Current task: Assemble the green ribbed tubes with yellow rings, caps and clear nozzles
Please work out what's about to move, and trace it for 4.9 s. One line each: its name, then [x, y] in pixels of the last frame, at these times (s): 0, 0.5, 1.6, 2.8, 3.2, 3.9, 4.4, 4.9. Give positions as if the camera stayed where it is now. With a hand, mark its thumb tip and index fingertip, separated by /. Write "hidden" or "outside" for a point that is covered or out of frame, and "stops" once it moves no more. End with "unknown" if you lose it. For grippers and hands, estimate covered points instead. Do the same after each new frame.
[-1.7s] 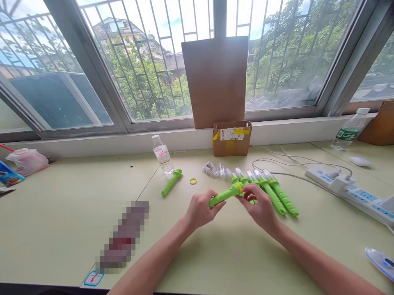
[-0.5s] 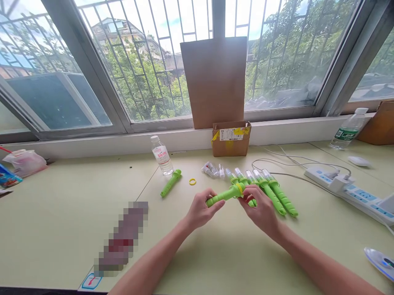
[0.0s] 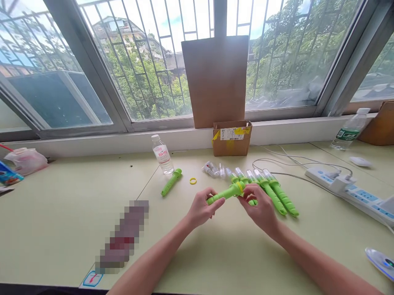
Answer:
right hand: [241, 196]/[244, 195] [242, 195]/[244, 186] [242, 196]/[243, 189] [240, 198]/[243, 189] [241, 197]/[248, 175] [240, 197]/[243, 189] [238, 196]/[240, 188] [241, 195]/[243, 194]

